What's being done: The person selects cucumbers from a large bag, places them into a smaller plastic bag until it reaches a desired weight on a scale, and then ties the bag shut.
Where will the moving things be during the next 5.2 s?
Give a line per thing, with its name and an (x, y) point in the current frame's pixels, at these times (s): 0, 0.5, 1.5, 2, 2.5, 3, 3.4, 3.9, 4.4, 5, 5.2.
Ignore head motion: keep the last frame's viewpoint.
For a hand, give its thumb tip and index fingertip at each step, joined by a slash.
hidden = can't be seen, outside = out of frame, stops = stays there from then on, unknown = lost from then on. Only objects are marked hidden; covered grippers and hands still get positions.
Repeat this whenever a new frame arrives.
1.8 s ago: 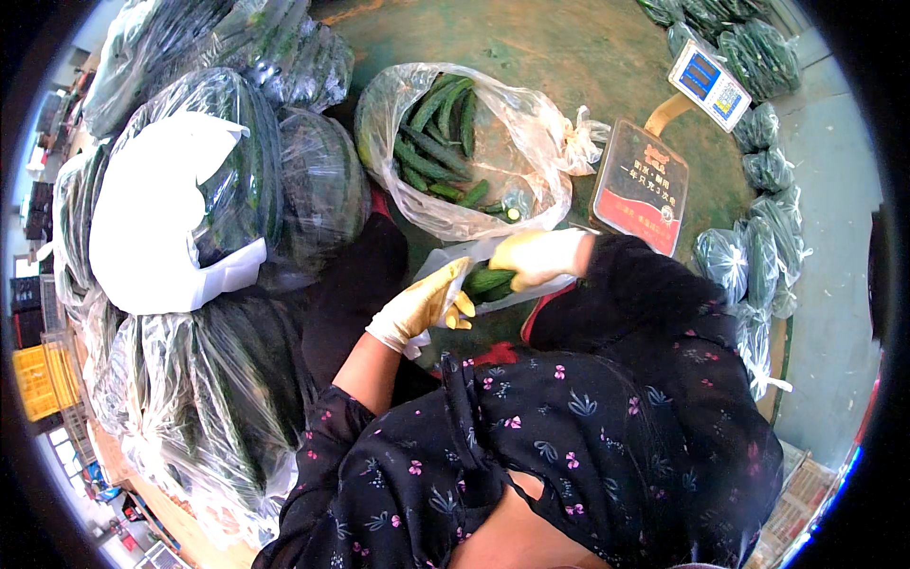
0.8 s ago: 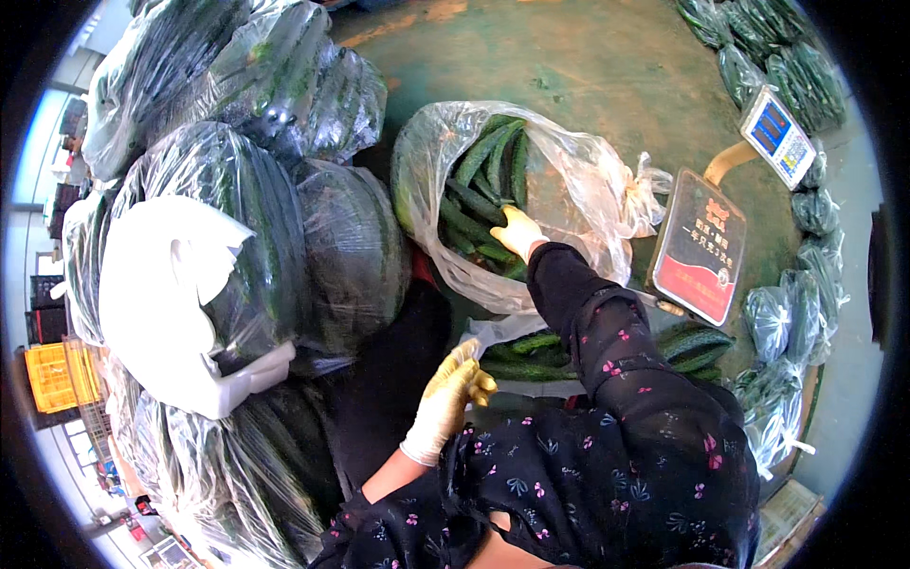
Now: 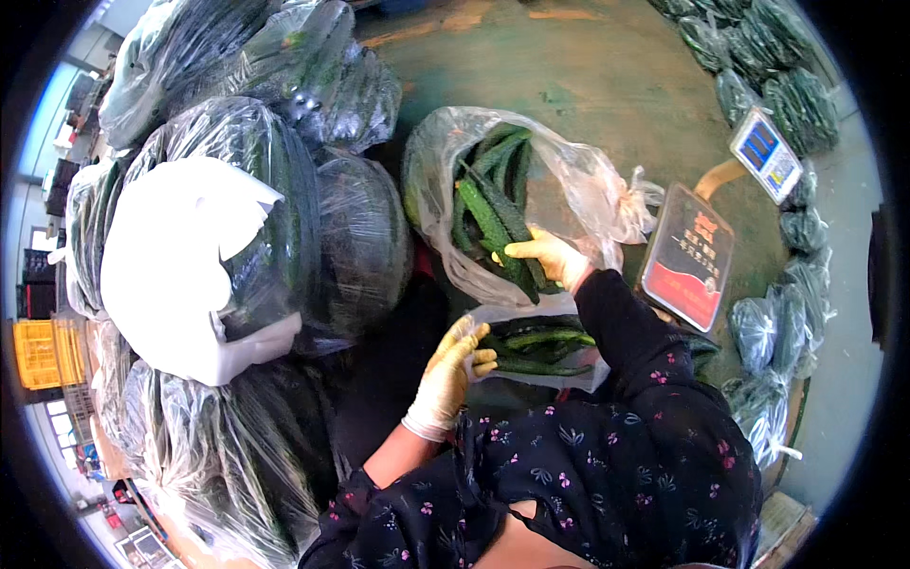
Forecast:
small clear plastic bag of cucumbers: (537, 346) (534, 357) (528, 333) (533, 339) (531, 354) (542, 363) (534, 344) (518, 331) (551, 343) (557, 363) (554, 358)
pair of green cucumbers: (498, 228) (526, 353) (531, 323) (531, 350) hidden hidden hidden hidden hidden hidden hidden
long green cucumber: (491, 154) (491, 154) (476, 176) (567, 200) (528, 336) (598, 413) hidden hidden hidden hidden hidden
curved dark green cucumber: hidden hidden hidden (486, 166) (486, 166) (486, 166) (486, 166) (486, 163) (571, 221) (532, 325) (530, 323)
left hand: (471, 337)/(474, 319) (447, 317)/(464, 312) (473, 346)/(481, 334) (459, 328)/(470, 315) (456, 325)/(472, 324) (454, 367)/(473, 372) (467, 341)/(481, 344) (476, 349)/(484, 340) (475, 332)/(476, 318) (455, 330)/(475, 333) (463, 327)/(482, 328)
right hand: (510, 250)/(495, 236) (550, 370)/(547, 346) (494, 169)/(483, 155) (561, 239)/(552, 237) (561, 327)/(565, 315) (629, 348)/(620, 323) (574, 328)/(567, 315) (491, 203)/(504, 194) (621, 230)/(606, 237) (584, 345)/(583, 344) (571, 313)/(565, 306)

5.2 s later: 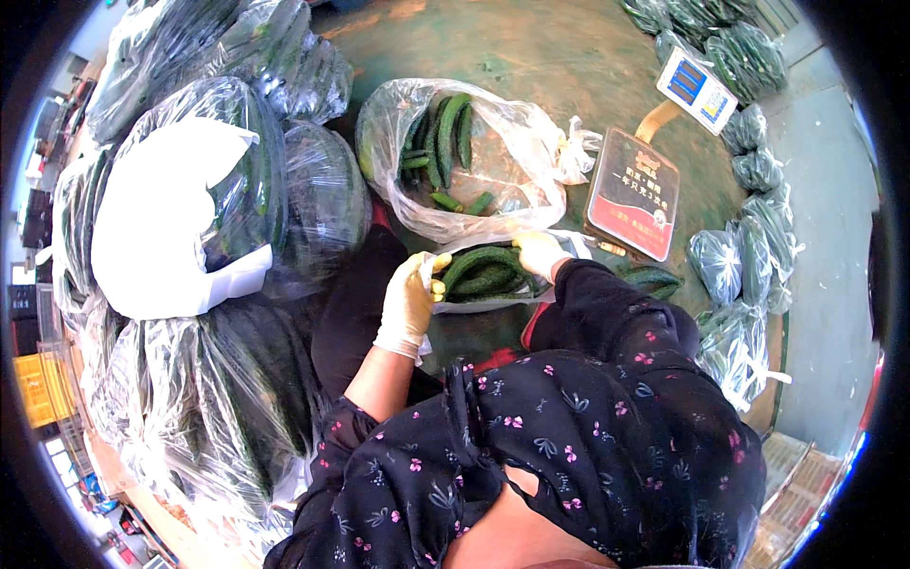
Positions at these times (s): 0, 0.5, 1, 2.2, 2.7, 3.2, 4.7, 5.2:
small clear plastic bag of cucumbers: (500, 273) (496, 276) (504, 275) (661, 185) stops
curved dark green cucumber: (481, 256) (479, 257) (500, 263) hidden hidden hidden hidden hidden
left hand: (414, 254)/(432, 255) (419, 255)/(435, 255) (413, 259)/(436, 270) (603, 130)/(604, 139) (564, 144)/(563, 150) (453, 165)/(465, 165) (432, 204)/(469, 219) (531, 244)/(526, 216)
right hand: (522, 250)/(517, 246) (535, 272)/(542, 260) (584, 270)/(587, 260) (704, 212)/(699, 201) (705, 222)/(702, 210) (681, 195)/(671, 186) (478, 186)/(468, 188) (574, 230)/(562, 218)

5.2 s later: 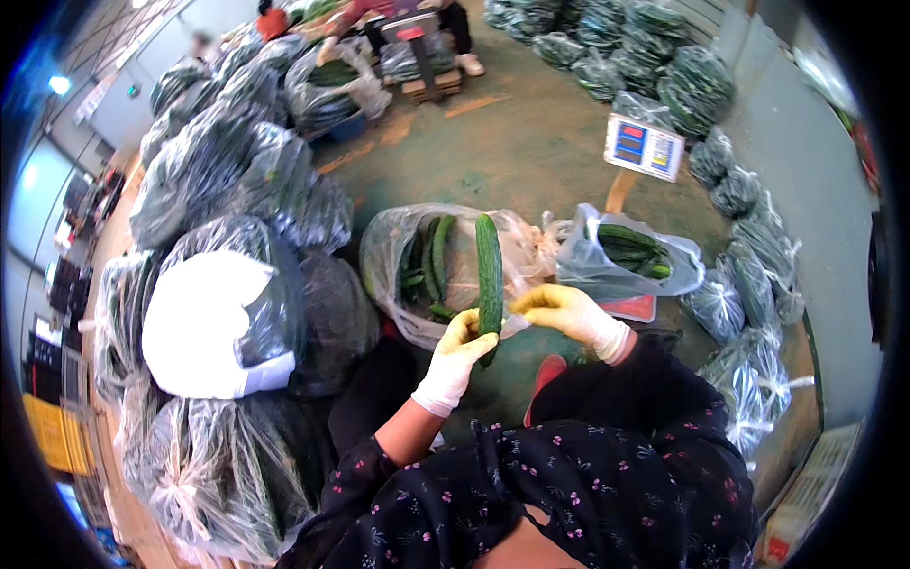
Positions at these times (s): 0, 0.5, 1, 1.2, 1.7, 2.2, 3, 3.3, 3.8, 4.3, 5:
small clear plastic bag of cucumbers: (626, 259) (626, 259) (640, 257) (635, 253) (623, 264) (623, 266) (634, 258) (628, 260) (618, 262) (565, 347) outside
straight green cucumber: (489, 282) (727, 231) (624, 258) (616, 258) (617, 263) (626, 261) (626, 261) hidden hidden hidden hidden
left hand: (494, 337)/(489, 314) (545, 288)/(541, 281) (587, 233)/(588, 232) (578, 236)/(580, 235) (580, 241)/(582, 243) (574, 237)/(581, 242) (583, 236)/(581, 236) (586, 239)/(578, 240) (574, 248)/(582, 252) (456, 311)/(477, 318) (300, 549)/(311, 520)
right hand: (527, 318)/(519, 310) (677, 242)/(676, 217) (613, 282)/(612, 273) (624, 262)/(619, 259) (636, 270)/(640, 270) (647, 276)/(652, 272) (654, 259)/(653, 247) (663, 281)/(698, 243) (676, 238)/(674, 225) (686, 237)/(666, 209) (458, 468)/(379, 453)

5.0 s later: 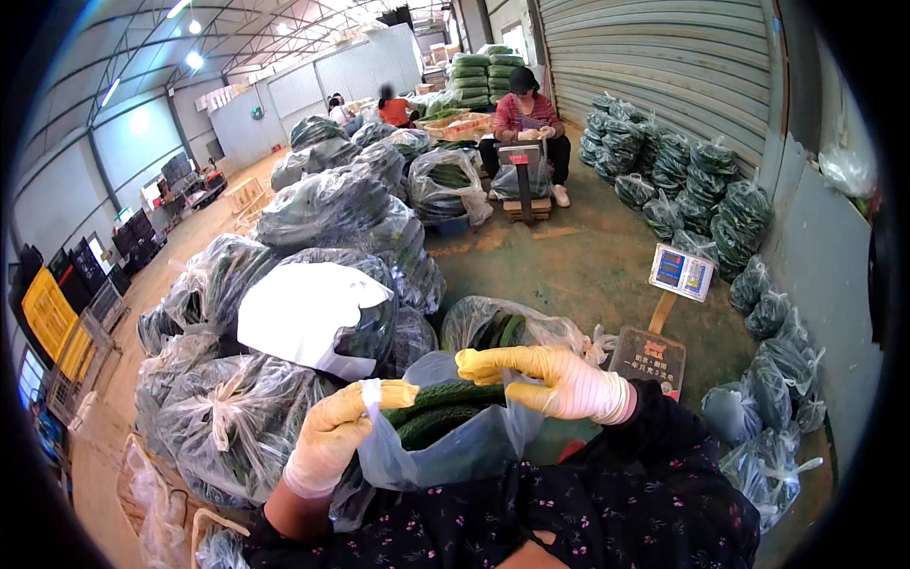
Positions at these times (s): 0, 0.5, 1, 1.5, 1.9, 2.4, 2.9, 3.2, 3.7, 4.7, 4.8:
small clear plastic bag of cucumbers: (444, 427) (444, 428) (436, 429) (437, 429) (446, 430) (442, 425) (430, 426) (426, 426) (420, 434) (420, 441) (417, 443)
left hand: (376, 418)/(400, 398) (446, 434)/(453, 427) (457, 432)/(477, 413) (393, 425)/(403, 420) (398, 421)/(398, 426) (392, 413)/(390, 423) (410, 420)/(441, 412) (421, 436)/(432, 434) (412, 375)/(412, 373) (402, 396)/(420, 370) (405, 416)/(427, 376)
right hand: (510, 392)/(473, 354) (484, 400)/(451, 386) (454, 429)/(401, 407) (496, 439)/(499, 431) (499, 443)/(504, 434) (498, 434)/(505, 429) (469, 395)/(428, 392) (444, 419)/(422, 400) (439, 423)/(442, 445) (453, 413)/(434, 402) (443, 415)/(422, 396)

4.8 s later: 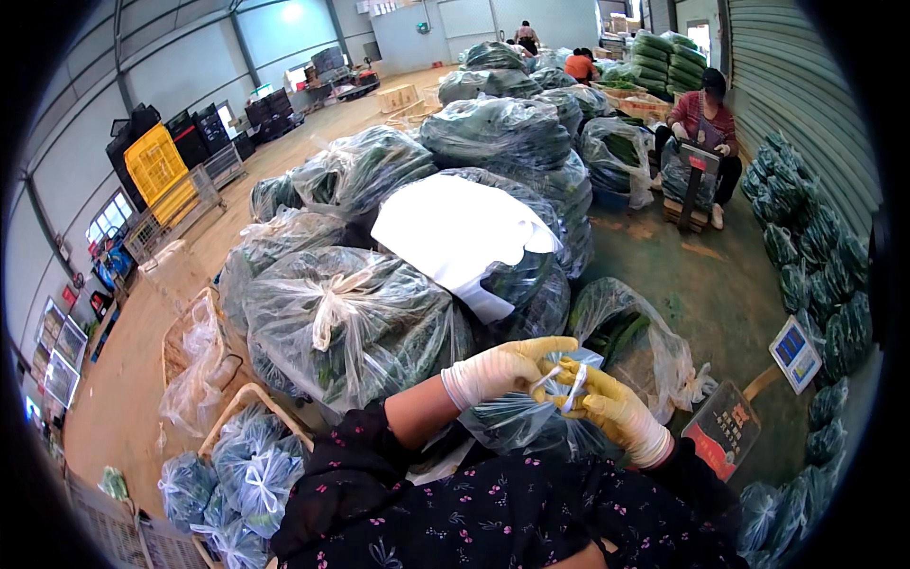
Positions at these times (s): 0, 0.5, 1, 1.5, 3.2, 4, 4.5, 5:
small clear plastic bag of cucumbers: (540, 413) (535, 402) (532, 402) (541, 404) (220, 524) (210, 459) stops
small clear plastic bag: hidden hidden hidden hidden hidden (454, 227) (474, 226) (500, 218)
left hand: (542, 381)/(576, 347) (562, 388)/(584, 351) (544, 374)/(561, 355) (541, 382)/(561, 366) (212, 514)/(200, 517) (260, 321)/(254, 312) (484, 245)/(470, 239) (481, 236)/(487, 236)
right hand: (589, 398)/(568, 367) (564, 403)/(551, 381) (568, 424)/(564, 431) (576, 456)/(574, 441) (589, 279)/(582, 276) (530, 340)/(527, 338) (614, 388)/(612, 386) (537, 270)/(534, 254)

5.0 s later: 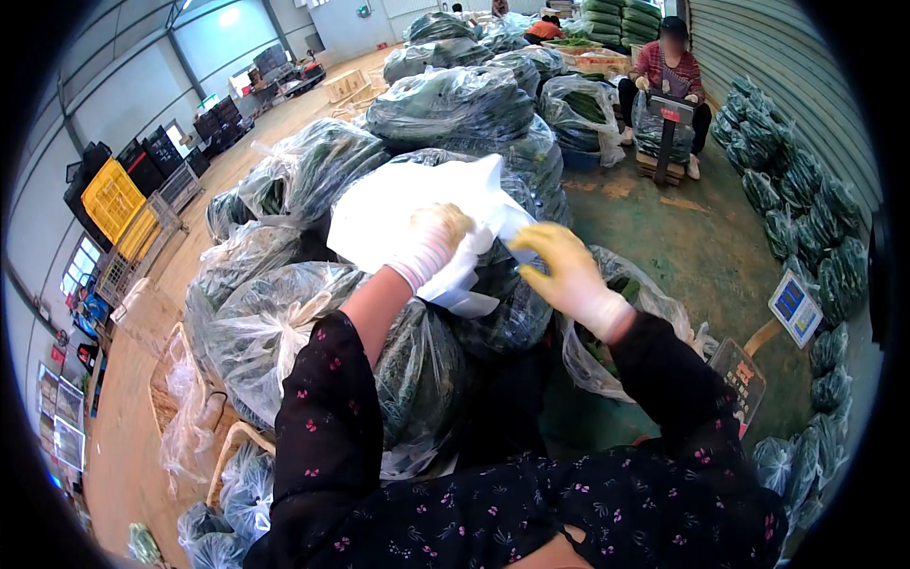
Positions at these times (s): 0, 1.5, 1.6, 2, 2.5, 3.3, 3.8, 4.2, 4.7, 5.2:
small clear plastic bag: (476, 206) (627, 389) (611, 433) (600, 415) (644, 386) (591, 424) (607, 394) (618, 359) (619, 373) (608, 343)
curved light green cucumber: (626, 307) (626, 307) (626, 307) (626, 307) (626, 307) (626, 307) (626, 307) (625, 304) (645, 322) (583, 362)
left hand: (457, 228)/(463, 227) (616, 389)/(615, 394) (588, 404)/(590, 409) (603, 419)/(607, 420) (636, 367)/(627, 368) (603, 351)/(607, 373) (599, 350)/(602, 380) (593, 351)/(601, 365) (598, 357)/(606, 367) (568, 276)/(589, 283)
right hand: (528, 266)/(522, 248) (642, 416)/(643, 407) (638, 429)/(643, 418) (610, 432)/(611, 429) (668, 415)/(697, 348) (623, 441)/(618, 432) (628, 342)/(624, 343) (591, 337)/(622, 331) (635, 344)/(630, 337) (592, 415)/(600, 387)

